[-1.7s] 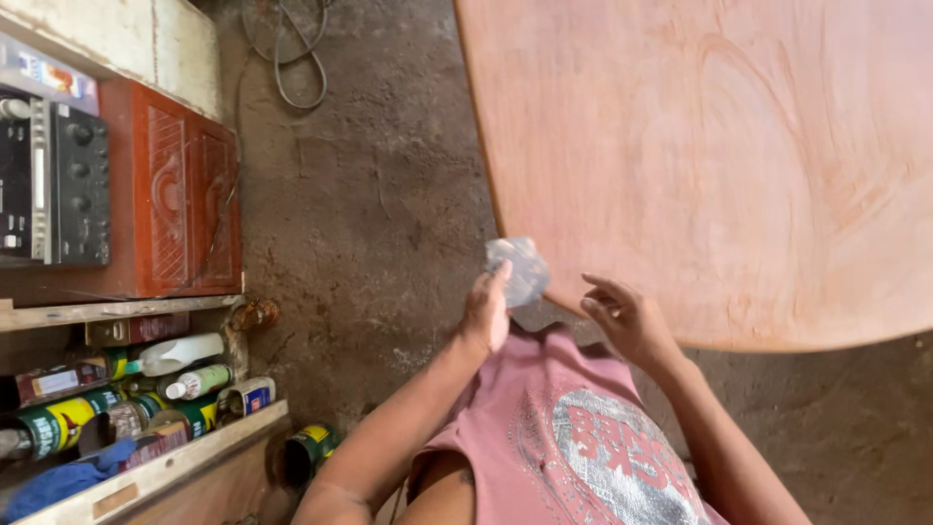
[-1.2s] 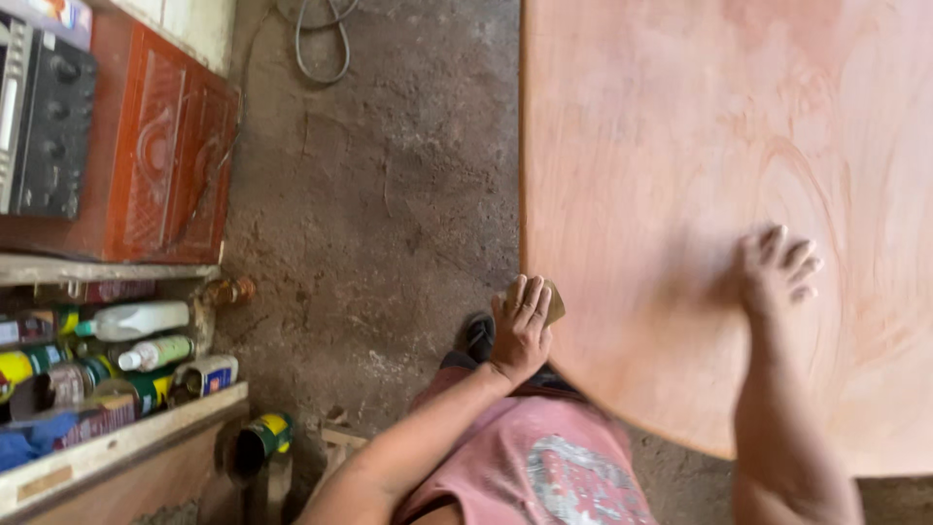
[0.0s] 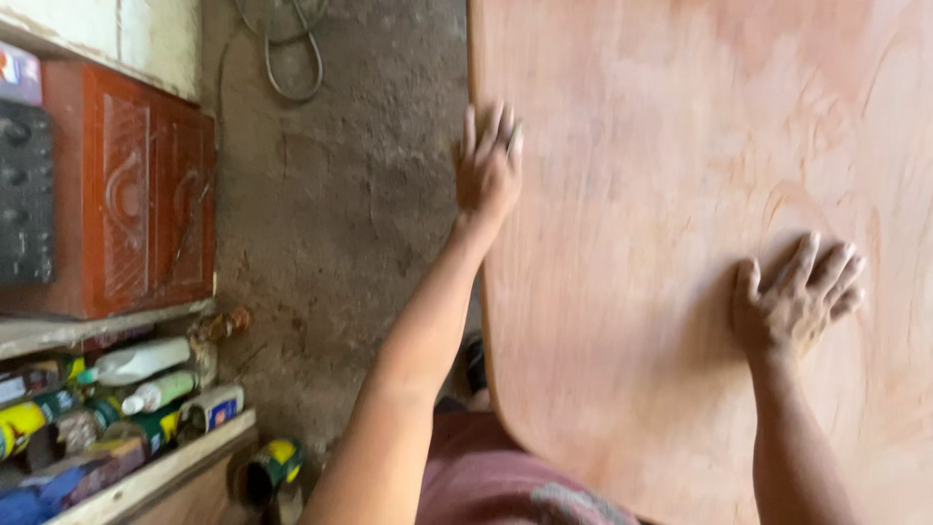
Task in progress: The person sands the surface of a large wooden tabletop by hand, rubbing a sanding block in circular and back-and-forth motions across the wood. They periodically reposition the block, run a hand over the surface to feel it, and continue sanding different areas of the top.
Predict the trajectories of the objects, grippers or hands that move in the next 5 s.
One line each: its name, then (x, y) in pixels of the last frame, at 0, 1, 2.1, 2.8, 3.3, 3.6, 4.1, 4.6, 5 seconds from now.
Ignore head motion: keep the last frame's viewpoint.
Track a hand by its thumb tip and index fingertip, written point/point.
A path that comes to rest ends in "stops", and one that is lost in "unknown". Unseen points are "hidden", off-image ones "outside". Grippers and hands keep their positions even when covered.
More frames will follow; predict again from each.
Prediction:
folded piece of sandpaper: (506, 137) (495, 166) (555, 198) (579, 146) (579, 180) (585, 172) (612, 154) (494, 159) (479, 252)
left hand: (516, 159)/(506, 130) (503, 107)/(494, 75) (559, 191)/(564, 158) (582, 155)/(590, 126) (589, 157)/(605, 135) (599, 157)/(607, 131) (613, 154)/(633, 126) (488, 170)/(498, 130) (487, 269)/(469, 243)

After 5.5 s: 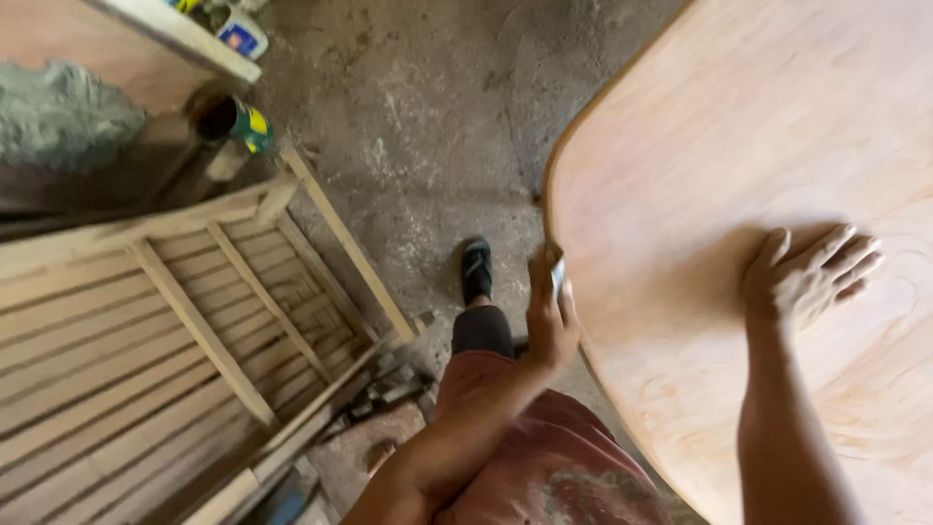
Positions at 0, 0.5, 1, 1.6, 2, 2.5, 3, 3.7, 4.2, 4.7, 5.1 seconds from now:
folded piece of sandpaper: (555, 273) (553, 281) (573, 186) (660, 85) (579, 183) (395, 143) (290, 20) outside outside outside outside
left hand: (561, 284)/(550, 251) (565, 265)/(553, 237) (582, 210)/(578, 186) (659, 102)/(675, 78) (572, 197)/(594, 179) (397, 152)/(402, 125) (299, 31)/(295, 3) outside outside outside outside
right hand: (787, 222)/(863, 221) (785, 225)/(860, 220) (785, 228)/(858, 226) (770, 254)/(847, 245) (774, 244)/(846, 235) (762, 245)/(835, 234) (683, 273)/(748, 299) (657, 278)/(702, 301) (642, 232)/(676, 265) (673, 39)/(707, 87) outside/(736, 5)

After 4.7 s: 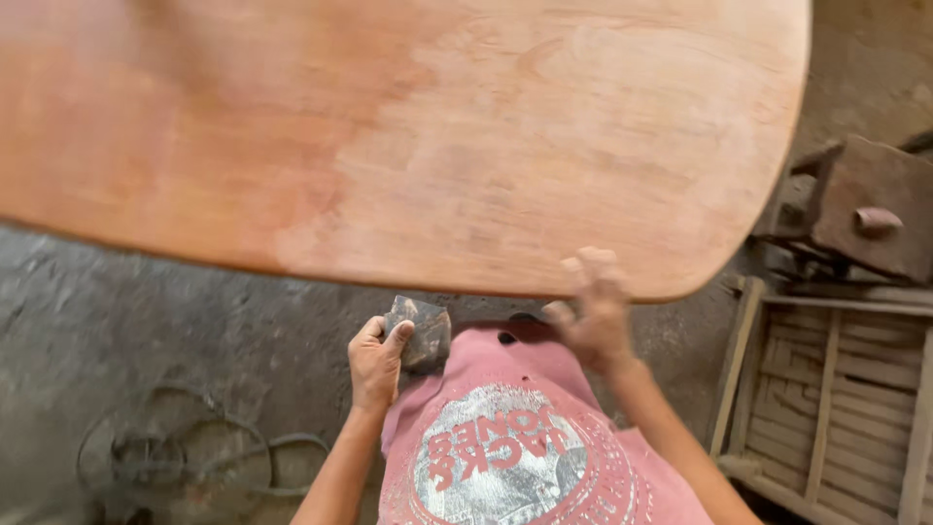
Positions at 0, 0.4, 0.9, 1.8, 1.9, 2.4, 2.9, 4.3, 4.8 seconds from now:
folded piece of sandpaper: (418, 330) (512, 303) (641, 243) (729, 250) (689, 257) (726, 251) (640, 203) (701, 188) (765, 170)
left hand: (407, 320)/(407, 329) (506, 285)/(504, 293) (472, 143)/(454, 100) (471, 130)/(451, 88) stops
right hand: (553, 308)/(574, 265) (509, 309)/(500, 288) (633, 246)/(656, 233) (706, 250)/(718, 245) (692, 255)/(703, 250) (699, 248)/(718, 240) (686, 198)/(693, 184) (706, 174)/(717, 161) (751, 164)/(768, 156)

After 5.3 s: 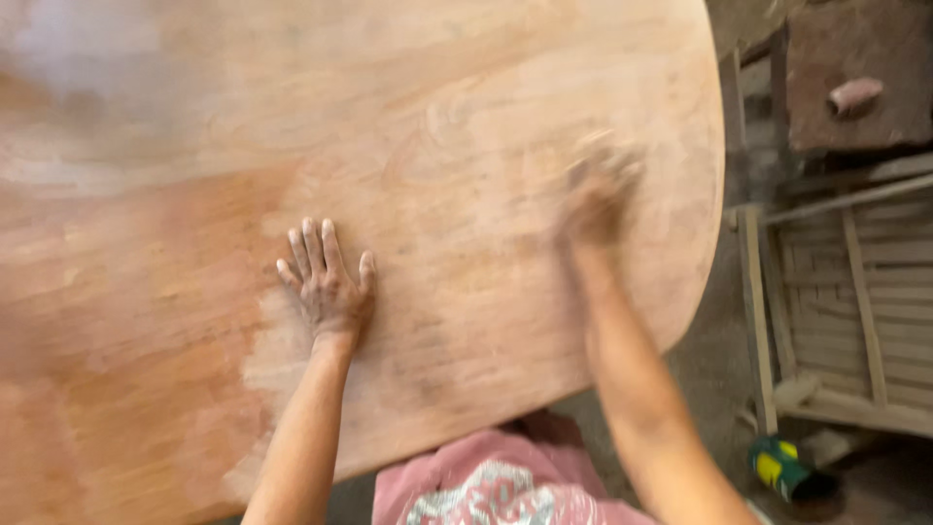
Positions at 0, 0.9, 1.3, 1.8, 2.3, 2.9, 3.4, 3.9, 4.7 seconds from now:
folded piece of sandpaper: (595, 157) (522, 148) (472, 146) (481, 104) (558, 68) (550, 171) (702, 148) (594, 173) (691, 134)
right hand: (589, 162)/(599, 134) (518, 159)/(523, 126) (455, 148)/(461, 114) (468, 106)/(480, 73) (541, 82)/(559, 51) (565, 176)/(576, 142) (665, 158)/(676, 136) (602, 185)/(603, 160) (672, 148)/(679, 126)

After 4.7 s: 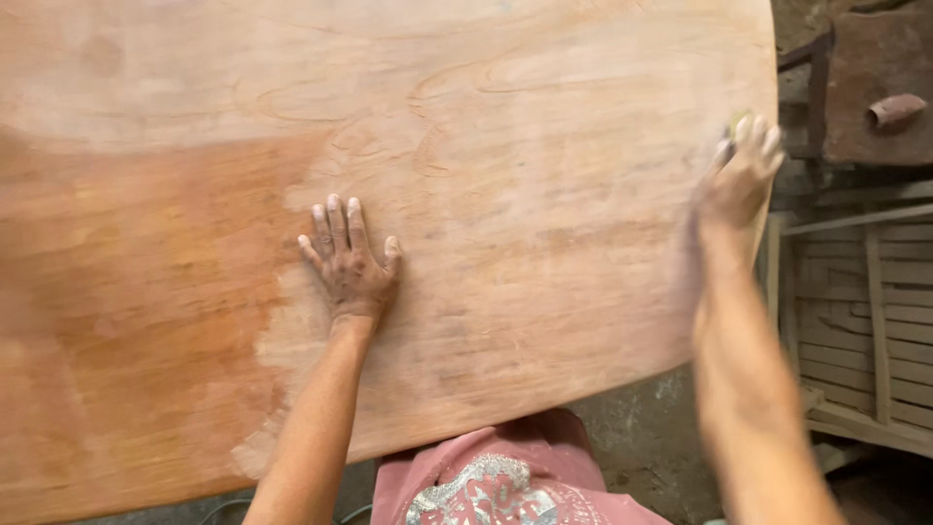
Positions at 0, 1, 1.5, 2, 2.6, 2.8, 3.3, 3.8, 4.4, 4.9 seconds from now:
folded piece of sandpaper: (739, 131) (772, 304) (655, 515) outside (769, 500) (735, 485) (668, 401) (701, 302) (691, 324) (700, 323)
left hand: (391, 243)/(351, 200) (398, 229)/(355, 190) (411, 389)/(383, 357) (404, 399)/(381, 365) (493, 403)/(460, 372) (473, 379)/(448, 348) (462, 295)/(455, 250) (475, 254)/(460, 203) stops
right hand: (717, 145)/(726, 123) (771, 310)/(776, 293) outside/(655, 508) outside (765, 512)/(769, 490) (729, 497)/(736, 477) (655, 409)/(670, 393) (686, 315)/(706, 305) (688, 326)/(714, 312) (687, 329)/(709, 315)

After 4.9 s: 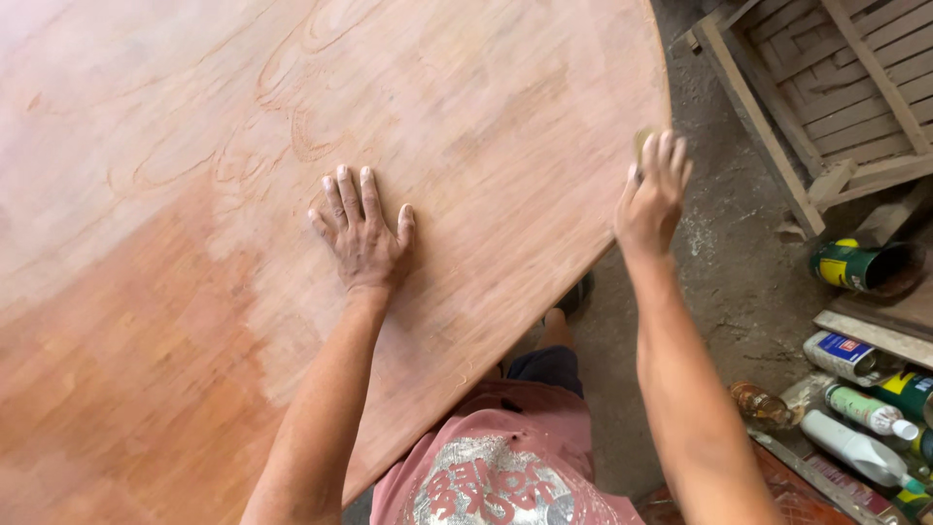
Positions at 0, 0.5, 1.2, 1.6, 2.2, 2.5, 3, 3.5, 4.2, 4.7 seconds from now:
folded piece of sandpaper: (647, 147) (640, 157) (575, 159) (611, 108) (520, 149) (585, 67) (452, 162) (473, 159) (499, 174) (502, 197)
right hand: (638, 160)/(652, 134) (633, 167)/(649, 140) (608, 141)/(608, 128) (601, 118)/(588, 126) (529, 143)/(535, 109) (573, 81)/(580, 62) (460, 151)/(459, 124) (473, 148)/(471, 127) (495, 179)/(516, 139) (503, 191)/(518, 156)

